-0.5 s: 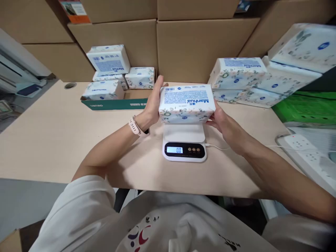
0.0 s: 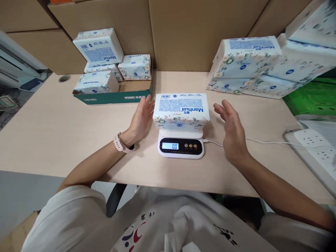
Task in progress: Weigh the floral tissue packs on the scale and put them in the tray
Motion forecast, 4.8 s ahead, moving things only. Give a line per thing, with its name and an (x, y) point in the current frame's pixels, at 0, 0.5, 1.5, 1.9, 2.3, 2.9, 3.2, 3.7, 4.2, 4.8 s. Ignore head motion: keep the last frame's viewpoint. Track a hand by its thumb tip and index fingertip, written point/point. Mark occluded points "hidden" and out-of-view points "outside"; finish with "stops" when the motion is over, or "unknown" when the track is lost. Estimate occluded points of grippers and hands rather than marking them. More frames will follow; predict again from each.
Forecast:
floral tissue pack: (181, 111) (181, 111) (181, 111) (181, 111) (181, 111) (181, 111) (181, 111) outside (275, 18) (270, 23)
right hand: (228, 120)/(221, 100) (236, 131)/(232, 106) (236, 129)/(221, 110) (228, 129)/(221, 110) (228, 130)/(221, 110) (218, 131)/(208, 115) (202, 139)/(209, 111) (293, 59)/outside (244, 61)/(255, 43) (208, 76)/(204, 67)

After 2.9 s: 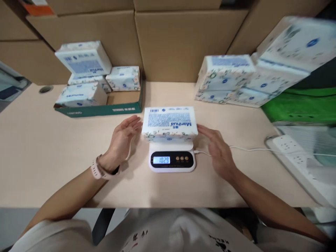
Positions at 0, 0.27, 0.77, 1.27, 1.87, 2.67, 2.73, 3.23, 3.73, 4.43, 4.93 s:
floral tissue pack: (170, 124) (170, 124) (275, 33) (249, 41) (245, 45) stops
floral tissue pack: (84, 59) (84, 59) (84, 59) (84, 59) (84, 59) (94, 60) (91, 61) (104, 71) (104, 41) (173, 125) (174, 124)
left hand: (140, 129)/(139, 117) (134, 116)/(142, 117) (238, 57)/(237, 31) unknown
right hand: (207, 144)/(197, 127) (193, 151)/(198, 124) (266, 82)/outside (226, 75)/(234, 60) (195, 88)/(191, 80) (177, 98)/(171, 96) (176, 98)/(170, 96) (137, 91)/(136, 83) (145, 49)/(136, 47) (193, 136)/(184, 118) (224, 139)/(209, 119)

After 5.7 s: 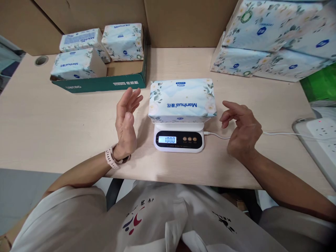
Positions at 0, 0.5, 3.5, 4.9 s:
floral tissue pack: (79, 64) (79, 64) (85, 64) (187, 101)
left hand: (126, 121)/(129, 91) (129, 116)/(132, 89) (89, 44)/(85, 51) (167, 91)/(180, 90)
right hand: (252, 124)/(220, 103) (251, 122)/(220, 104) (200, 90)/(194, 75) (231, 103)/(207, 91)

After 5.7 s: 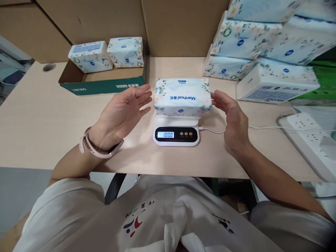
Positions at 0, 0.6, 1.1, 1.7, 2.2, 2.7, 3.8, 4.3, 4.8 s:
floral tissue pack: (183, 97) (183, 97) (183, 97) (183, 94) outside (326, 48) stops
floral tissue pack: (125, 52) (125, 52) (125, 52) (125, 52) (125, 52) (125, 52) (122, 27) (187, 99) (180, 98)
left hand: (147, 85)/(151, 88) (139, 83)/(146, 83) (140, 84)/(147, 83) (160, 77)/(170, 89) (319, 21)/outside (144, 8)/(141, 3) (129, 44)/(106, 25) (180, 119)/(182, 90) (119, 82)/(143, 79)
right hand: (230, 107)/(213, 91) (240, 102)/(221, 85) (238, 103)/(221, 87) (212, 114)/(210, 88) outside (308, 91)/outside (236, 93)/(241, 77) (215, 112)/(206, 86) (226, 109)/(220, 79)

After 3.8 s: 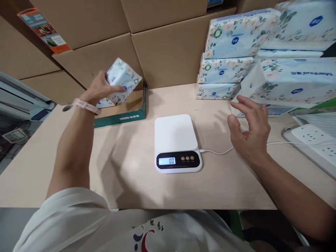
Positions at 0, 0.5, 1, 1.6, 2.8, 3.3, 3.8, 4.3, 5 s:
floral tissue pack: (124, 79) (181, 128) (175, 128) (175, 128) (175, 128) (175, 128) (175, 128) (175, 129) outside
left hand: (130, 88)/(112, 77) (178, 147)/(177, 118) (120, 124)/(141, 115) (127, 137)/(148, 121) (129, 137)/(146, 119) (131, 137)/(148, 120) (131, 138)/(147, 119) (152, 142)/(163, 121) (307, 58)/(307, 67)
right hand: (227, 118)/(227, 104) (209, 140)/(197, 115) (218, 137)/(208, 109) (217, 143)/(207, 113) (212, 142)/(207, 113) (212, 142)/(206, 114) (214, 141)/(207, 113) (195, 152)/(200, 115) outside

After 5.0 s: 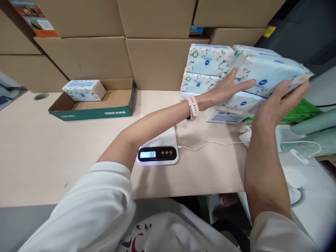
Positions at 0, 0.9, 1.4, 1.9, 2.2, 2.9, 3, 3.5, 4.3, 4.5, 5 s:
floral tissue pack: (270, 74) (228, 76) (228, 76) (228, 76) (228, 76) (228, 76) (228, 76) (228, 76) hidden hidden hidden
floral tissue pack: (84, 90) hidden hidden (122, 76) (158, 124) (156, 123) (156, 123) (152, 119) (158, 125) stops
right hand: (288, 85)/(300, 72) (215, 119)/(225, 95) (206, 119)/(213, 100) (195, 120)/(196, 105) (188, 123)/(181, 112) (179, 135)/(175, 115) (180, 135)/(175, 115) (183, 148)/(182, 105) (193, 129)/(184, 106) (191, 130)/(183, 110) (190, 131)/(182, 111)

